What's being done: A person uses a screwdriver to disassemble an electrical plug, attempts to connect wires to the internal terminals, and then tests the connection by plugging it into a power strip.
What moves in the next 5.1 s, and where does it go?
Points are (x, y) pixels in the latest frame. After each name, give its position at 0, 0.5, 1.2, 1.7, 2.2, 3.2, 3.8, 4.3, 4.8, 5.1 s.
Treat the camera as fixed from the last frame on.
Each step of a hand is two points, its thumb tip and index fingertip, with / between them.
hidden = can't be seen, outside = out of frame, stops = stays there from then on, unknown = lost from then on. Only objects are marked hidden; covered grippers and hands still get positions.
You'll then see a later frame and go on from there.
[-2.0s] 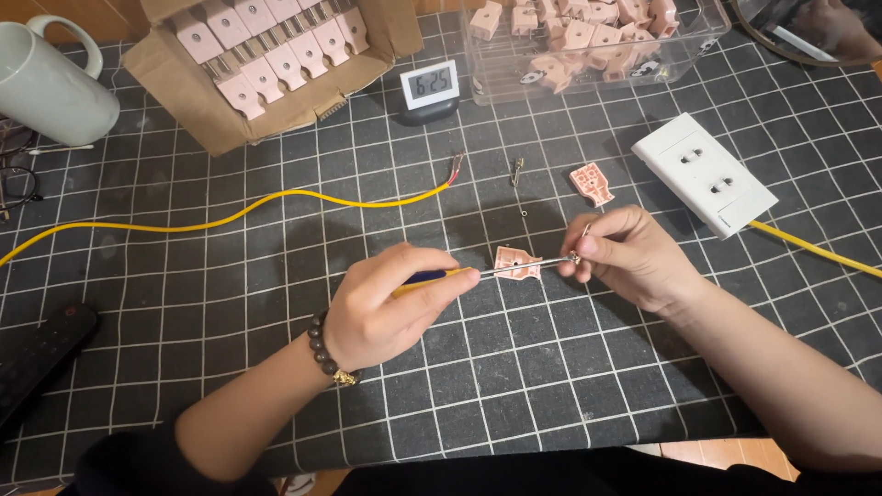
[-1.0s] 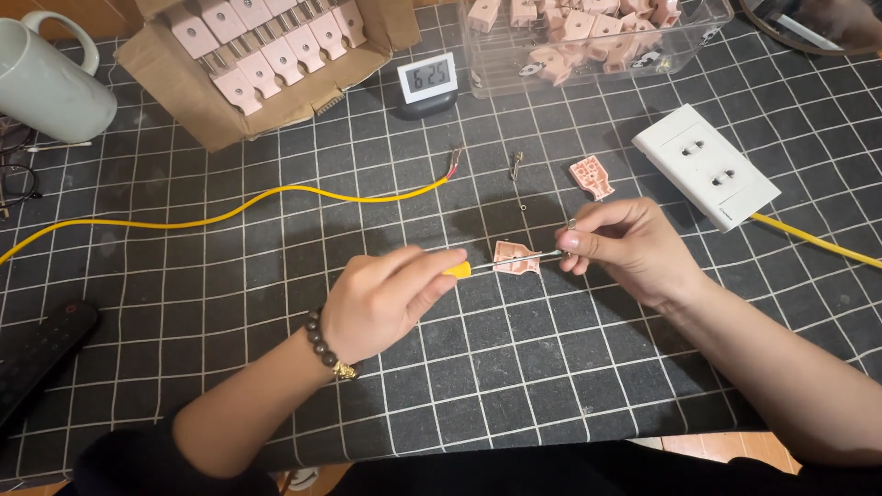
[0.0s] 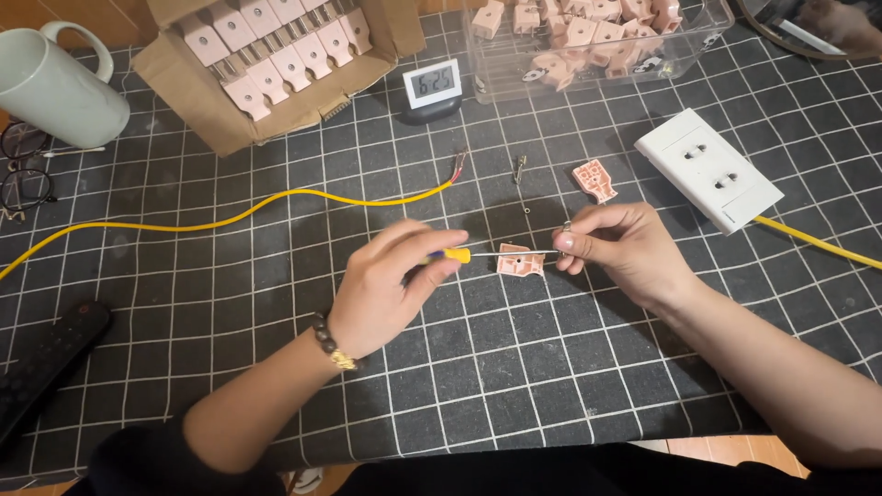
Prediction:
yellow and blue screwdriver: (463, 255) (467, 264) (479, 287) (453, 247) (451, 204) (456, 207) (459, 216) (458, 247) (464, 253) (464, 261)
metal plug prong: (565, 238) (564, 239) (549, 228) (520, 221) stops
metal plug prong: (520, 169) (520, 169) (520, 169) (520, 169) (520, 169) (588, 215) (573, 222) (560, 227) (568, 228) (568, 229)
left hand: (453, 261)/(462, 236) (453, 257)/(461, 254) (470, 286)/(472, 281) (438, 242)/(449, 236) (434, 230)/(442, 194) (430, 230)/(442, 196) (432, 237)/(447, 206) (448, 249)/(451, 234) (451, 263)/(459, 258) (444, 269)/(458, 276)
right hand: (557, 242)/(557, 238) (556, 243)/(558, 240) (550, 225)/(552, 220) (563, 209)/(546, 175) (544, 228)/(535, 170) (579, 221)/(571, 206) (562, 259)/(555, 243) (567, 221)/(549, 216) (569, 232)/(553, 222) (571, 234)/(553, 226)

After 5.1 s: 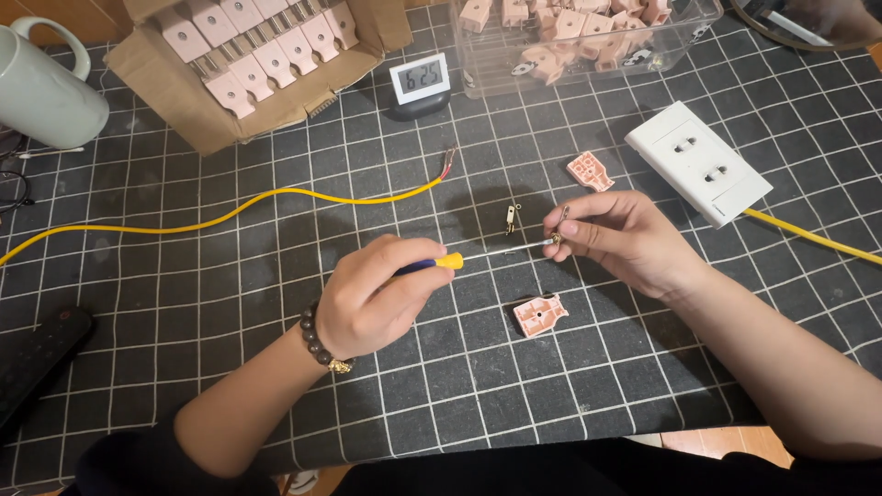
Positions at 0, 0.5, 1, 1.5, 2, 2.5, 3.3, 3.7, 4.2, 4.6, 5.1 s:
yellow and blue screwdriver: (453, 260) (459, 259) (456, 263) (452, 252) (450, 248) (451, 254) (428, 225) stops
yellow cable with stripped end: (255, 200) (255, 200) (255, 200) (255, 200) (255, 200) (255, 200) (255, 200) (256, 204) (260, 269) stops
metal plug prong: (560, 226) (549, 232) (551, 228) (556, 225) (553, 224) (556, 222) (553, 222) (550, 228) (549, 228) (544, 234) (530, 264)
left hand: (433, 269)/(448, 276) (447, 275)/(459, 276) (443, 260)/(452, 257) (446, 257)/(457, 236) (438, 255)/(455, 230) (432, 248)/(450, 243) (421, 236)/(424, 216) (440, 240)/(421, 208) (427, 250)/(445, 217) (452, 283)/(478, 267) (445, 291)/(474, 279)
right hand: (562, 230)/(544, 223) (547, 238)/(539, 229) (547, 235)/(538, 224) (549, 233)/(539, 220) (549, 232)/(541, 218) (555, 226)/(548, 215) (552, 226)/(542, 215) (547, 231)/(537, 220) (547, 231)/(536, 221) (545, 235)/(531, 225) (531, 267)/(521, 253)

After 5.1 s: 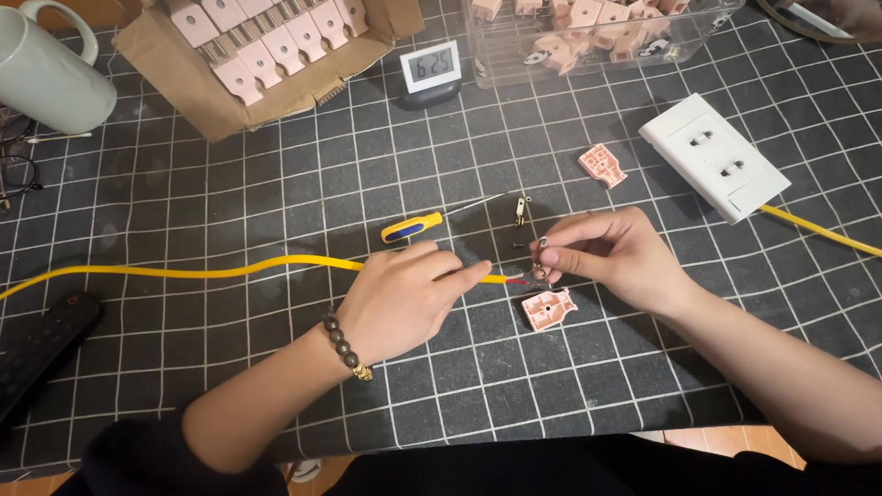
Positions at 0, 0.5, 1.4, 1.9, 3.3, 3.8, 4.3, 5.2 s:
yellow and blue screwdriver: (434, 218) (434, 218) (435, 221) (454, 247) (462, 251) (462, 252) (470, 263) (468, 291)
yellow cable with stripped end: (266, 263) (268, 262) (266, 294) (270, 299) (275, 294) (278, 293) (283, 295) (290, 276)
metal plug prong: (540, 258) (540, 263) (550, 244) (551, 232) (551, 232) (549, 233) (549, 240) (544, 228)
left hand: (452, 283)/(482, 272) (453, 283)/(479, 272) (422, 235)/(441, 210) (436, 247)/(450, 239) (449, 265)/(465, 242) (448, 259)/(460, 247) (460, 270)/(470, 258) (460, 289)/(468, 278)
right hand: (541, 260)/(531, 246) (542, 269)/(534, 256) (550, 241)/(539, 242) (550, 228)/(542, 228) (551, 229)/(548, 228) (552, 230)/(550, 231) (548, 234)/(547, 238) (540, 246)/(543, 240)

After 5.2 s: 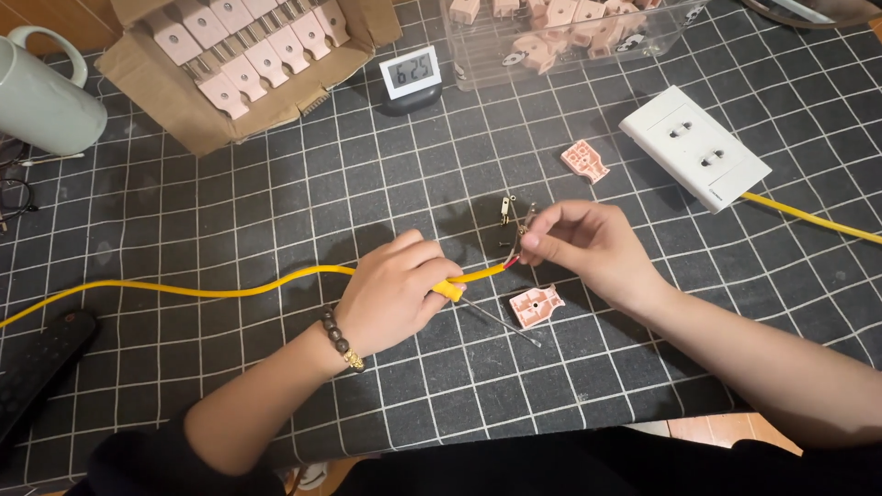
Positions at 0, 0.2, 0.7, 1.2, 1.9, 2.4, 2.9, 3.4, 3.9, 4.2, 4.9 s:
yellow and blue screwdriver: (452, 291) (447, 283) (452, 293) (455, 297) (442, 274) (462, 321) (459, 305) stops
yellow cable with stripped end: (273, 284) (270, 282) (272, 285) (275, 285) (270, 265) (272, 275) (265, 269) stops
metal plug prong: (506, 208) (506, 208) (506, 208) (506, 208) (506, 208) (506, 208) (506, 208) (519, 218) (523, 218) (545, 220) (522, 238)
metal plug prong: (525, 226) (511, 204) (522, 214) (530, 222) (511, 213) (502, 236) (492, 228) stops
left hand: (447, 290)/(454, 279) (445, 281)/(450, 271) (452, 280)/(452, 275) (453, 284)/(454, 278) (442, 269)/(443, 260) (479, 298)/(493, 271) (458, 285)/(487, 266) stops
right hand: (522, 243)/(525, 238) (527, 238)/(527, 236) (525, 244)/(525, 241) (521, 245)/(524, 241) (522, 247)/(515, 237) (520, 272)/(503, 271) (545, 214)/(530, 201) (531, 226)/(521, 215) (539, 216)/(538, 209) (544, 231)/(543, 213) (524, 243)/(508, 231)

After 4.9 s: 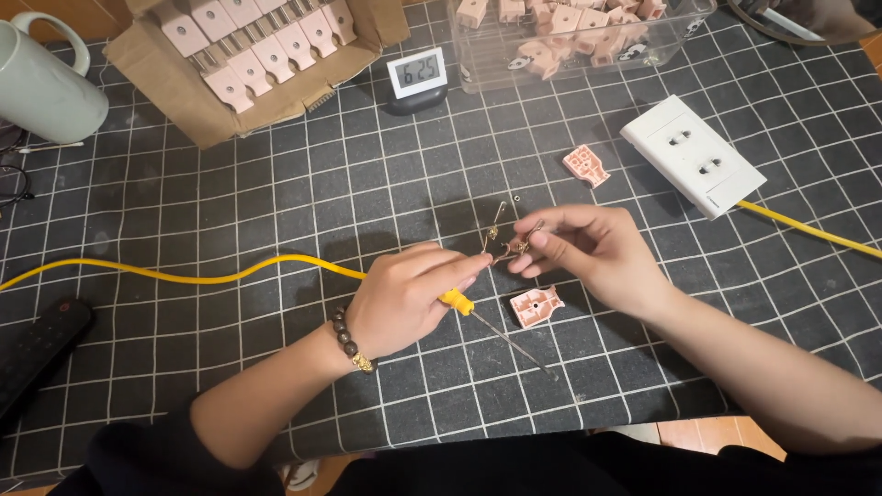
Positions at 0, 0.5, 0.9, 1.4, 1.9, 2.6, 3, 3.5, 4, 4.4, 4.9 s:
yellow and blue screwdriver: (463, 304) (471, 311) (470, 303) (421, 257) (435, 250) (435, 246) (448, 244) (448, 245) (444, 248) (450, 254) (408, 224)
metal plug prong: (526, 238) (519, 258) (519, 251) (529, 239) (534, 231) stops
metal plug prong: (496, 225) (504, 232) (499, 225) (504, 220) (506, 215) (506, 215) (510, 212) (511, 213) (515, 216) (517, 213) (518, 220)
left hand: (462, 282)/(489, 262) (462, 288)/(490, 271) (463, 283)/(487, 265) (450, 274)/(422, 185) (422, 244)/(436, 239) (414, 241)/(428, 244) (435, 265)/(451, 221) (428, 260)/(448, 260) (435, 253)/(448, 239) (440, 260)/(452, 245) (435, 233)/(435, 220)
right hand: (529, 244)/(512, 232) (523, 259)/(517, 243) (527, 249)/(515, 246) (534, 248)/(526, 236) (538, 233)/(529, 227) stops

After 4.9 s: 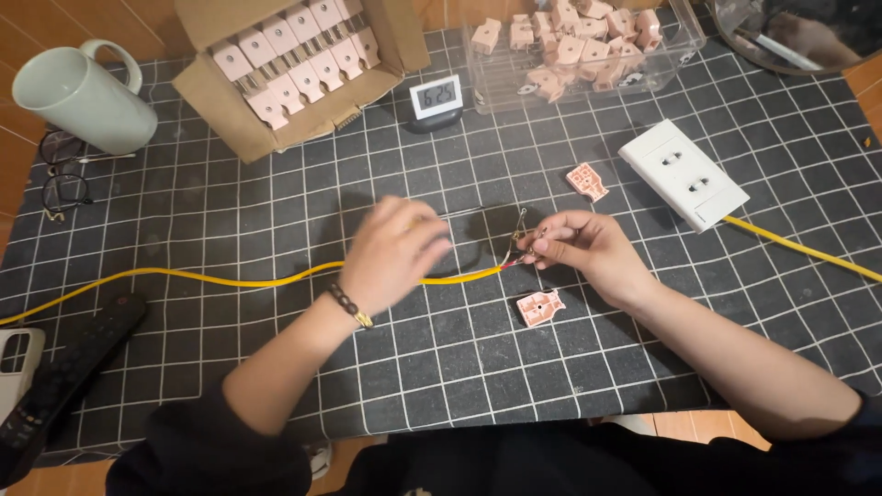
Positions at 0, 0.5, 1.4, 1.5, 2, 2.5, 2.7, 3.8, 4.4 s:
yellow and blue screwdriver: (431, 238) (398, 214) stops
yellow cable with stripped end: (292, 278) (295, 280) (284, 285) (285, 286) (290, 289) (298, 297) (300, 296) (290, 305) (297, 300)
metal plug prong: (533, 241) (515, 222) (513, 207) (515, 208) (517, 210) (519, 215) (520, 217) (519, 229) (520, 228)
metal plug prong: (518, 229) (509, 208) (503, 209) (505, 210) (507, 211) (507, 211) (506, 217) hidden hidden
pink plug shell half with ribbed compartments: (587, 182) (580, 176) (509, 222) (509, 223) (510, 229) (512, 227) (510, 231) (507, 250) (508, 250)
left hand: (444, 239)/(444, 228) (468, 268)/(476, 264) (461, 262)/(484, 243) (457, 263)/(481, 243) (458, 266)/(481, 250) (467, 279)/(493, 262) (473, 280)/(493, 266) (504, 230)/(509, 217) (504, 230)/(504, 224)
right hand: (532, 244)/(529, 238) (588, 179)/(602, 154) (503, 236)/(490, 211) (505, 237)/(493, 212) (508, 226)/(497, 217) (511, 217)/(494, 210) (504, 223)/(490, 221) (498, 239)/(486, 250) (500, 241)/(486, 246)

